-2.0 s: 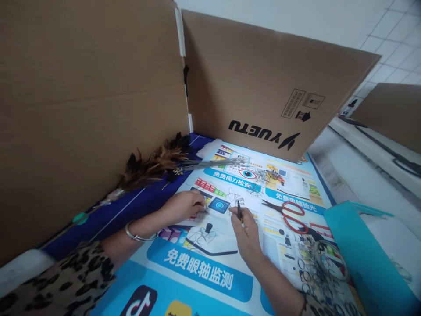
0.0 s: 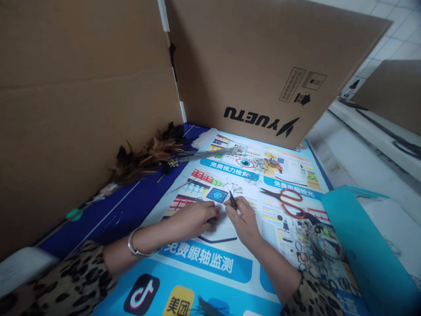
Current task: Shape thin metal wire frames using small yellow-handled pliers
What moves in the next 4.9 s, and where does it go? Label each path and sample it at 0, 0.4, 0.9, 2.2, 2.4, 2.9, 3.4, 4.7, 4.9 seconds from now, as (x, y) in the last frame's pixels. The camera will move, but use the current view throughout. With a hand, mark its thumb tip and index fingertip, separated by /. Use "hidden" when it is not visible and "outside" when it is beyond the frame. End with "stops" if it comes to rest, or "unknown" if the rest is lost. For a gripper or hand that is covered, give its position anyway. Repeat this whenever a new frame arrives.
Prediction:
small yellow-handled pliers: (234, 204) (233, 204) (233, 207) (229, 215) (229, 216) (229, 214) (227, 214) (231, 219) (231, 209)
thin metal wire frame: (220, 209) (220, 208) (213, 213) (209, 211) (209, 211) (209, 211) (210, 209) (215, 211) (211, 199)
left hand: (211, 225)/(218, 221) (215, 227)/(215, 221) (211, 216)/(212, 218) (211, 205)/(208, 211) (211, 205)/(207, 212) (212, 204)/(207, 211) (213, 199)/(211, 204) (213, 207)/(219, 208) (209, 193)/(212, 196)
right hand: (229, 206)/(226, 204) (229, 206)/(225, 205) (229, 209)/(226, 200) (227, 216)/(229, 205) (227, 215)/(230, 206) (227, 215)/(231, 207) (228, 213)/(234, 211) (224, 226)/(234, 228) (230, 210)/(238, 213)

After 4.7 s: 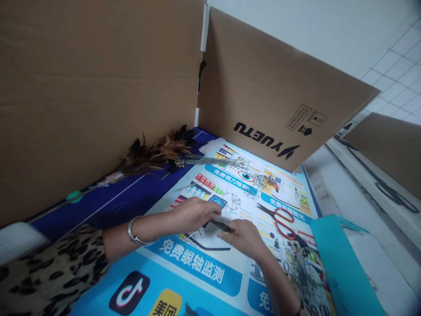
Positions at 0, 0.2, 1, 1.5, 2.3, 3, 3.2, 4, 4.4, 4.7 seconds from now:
small yellow-handled pliers: (227, 229) (228, 219) (223, 223) (223, 223) (221, 226) (223, 231) (221, 230) (225, 221) stops
thin metal wire frame: (214, 219) (213, 206) (211, 214) (210, 214) (211, 215) (215, 223) (212, 221) (196, 203) stops
left hand: (216, 214)/(219, 216) (212, 200)/(214, 203) (219, 206)/(216, 209) (218, 206)/(216, 210) (214, 208)/(216, 213) unknown
right hand: (220, 234)/(228, 238) (227, 220)/(234, 224) (226, 222)/(230, 220) (228, 222)/(229, 220) (220, 229)/(227, 229) (219, 237)/(227, 245) (218, 236)/(225, 240) (221, 221)/(228, 230) stops

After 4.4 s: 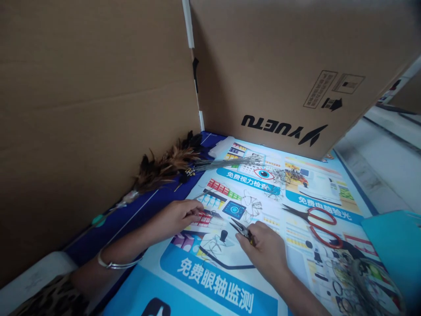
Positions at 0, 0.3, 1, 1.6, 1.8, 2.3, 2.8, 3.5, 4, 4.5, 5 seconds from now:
small yellow-handled pliers: (245, 232) (244, 232) (244, 235) (244, 235) (244, 235) (245, 236) (244, 236) (225, 219) (225, 225) (229, 224) (238, 224)
thin metal wire frame: (209, 214) (208, 215) (208, 217) (209, 219) (209, 216) (207, 217) (205, 219) (204, 216) (202, 216) (205, 217) (209, 235)
left hand: (200, 216)/(206, 212) (199, 219)/(203, 215) (201, 219)/(201, 222) (204, 218)/(205, 223) (202, 218)/(203, 223) (199, 218)/(199, 223) (199, 221)/(198, 228) (197, 221)/(200, 227) (193, 222)/(198, 223) (199, 217)/(204, 220) (203, 242)/(206, 240)
right hand: (242, 234)/(252, 243) (241, 234)/(251, 242) (241, 236)/(250, 243) (241, 236)/(250, 243) (241, 237)/(250, 243) (241, 235)/(249, 241) (242, 237)/(249, 240) (232, 222)/(231, 221) (228, 228)/(232, 226) (229, 225)/(235, 224) (237, 227)/(244, 227)

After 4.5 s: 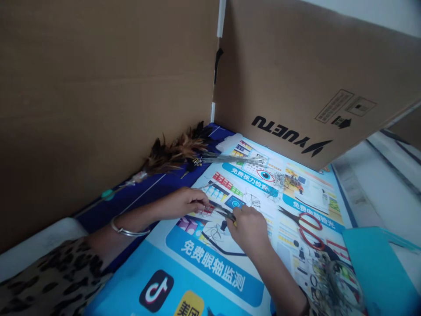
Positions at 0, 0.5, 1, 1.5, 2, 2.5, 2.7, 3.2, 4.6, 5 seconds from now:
small yellow-handled pliers: (230, 217) (238, 218) (237, 220) (237, 229) (233, 238) (236, 230) (239, 229) (249, 226) stops
thin metal wire frame: (211, 208) (213, 224) (214, 229) (215, 226) (215, 223) (217, 218) (224, 218) (237, 218) stops
left hand: (206, 207)/(210, 210) (208, 229)/(210, 228) (206, 235)/(207, 232) (205, 231)/(204, 236) (210, 219)/(207, 227) (214, 214)/(214, 220) (222, 214)/(221, 219) (246, 213)/(244, 216) (241, 211)/(236, 221) (241, 210)/(235, 219)
right hand: (231, 218)/(236, 217) (237, 221)/(243, 222) (236, 223)/(241, 224) (238, 231)/(243, 230) (243, 243)/(241, 244) (238, 234)/(243, 233) (242, 229)/(245, 228) (251, 227)/(253, 222) (251, 226)/(254, 222) (253, 225)/(255, 227)

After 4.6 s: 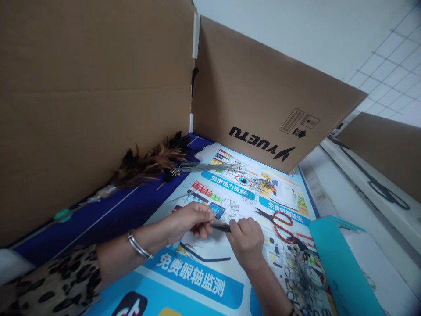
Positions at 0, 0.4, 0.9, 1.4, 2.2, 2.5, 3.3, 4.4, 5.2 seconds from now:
small yellow-handled pliers: (226, 228) (226, 228) (221, 232) (222, 239) (223, 235) (226, 226) (220, 230) (218, 231) (217, 237)
thin metal wire frame: (212, 221) (211, 220) (209, 222) (210, 231) (211, 223) (212, 215) (207, 223) (207, 222) (209, 228)
left hand: (217, 213)/(213, 223) (217, 212)/(212, 222) (212, 216)/(208, 225) (211, 228)/(209, 235) (213, 220)/(212, 227) (214, 213)/(209, 221) (218, 214)/(215, 222) (217, 215)/(213, 222) (215, 221)/(214, 230)
right hand: (229, 228)/(231, 224) (230, 226)/(233, 228) (221, 235)/(227, 235) (217, 246)/(228, 251) (219, 240)/(229, 245) (226, 227)/(231, 230) (225, 229)/(227, 225) (224, 232)/(226, 235) (214, 242)/(222, 250)

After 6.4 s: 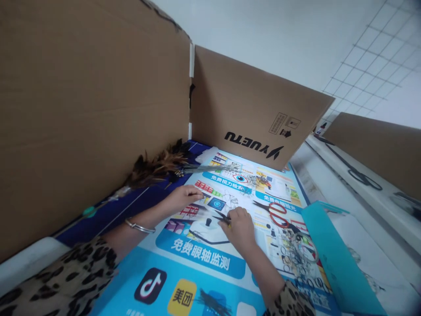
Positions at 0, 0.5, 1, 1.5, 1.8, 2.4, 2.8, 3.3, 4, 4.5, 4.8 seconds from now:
small yellow-handled pliers: (226, 219) (226, 224) (226, 223) (227, 224) (228, 224) (232, 226) (238, 228) (238, 227) (241, 219) (249, 208) (241, 200)
thin metal wire frame: (204, 204) (198, 214) (200, 214) (202, 214) (201, 214) (200, 212) stops
left hand: (204, 196)/(205, 198) (198, 212)/(196, 212) (198, 211)/(197, 212) (201, 211)/(200, 214) (200, 210)/(199, 212) (199, 208)/(199, 207) (198, 205)/(199, 204) (196, 203)/(197, 201) unknown
right hand: (222, 222)/(230, 217) (223, 228)/(232, 223) (223, 227)/(231, 222) (223, 228)/(231, 223) (226, 228)/(231, 224) (230, 230)/(235, 225) (239, 241)/(241, 226) (244, 240)/(241, 225) (248, 232)/(244, 223) (248, 210)/(247, 213) (238, 204)/(242, 207)

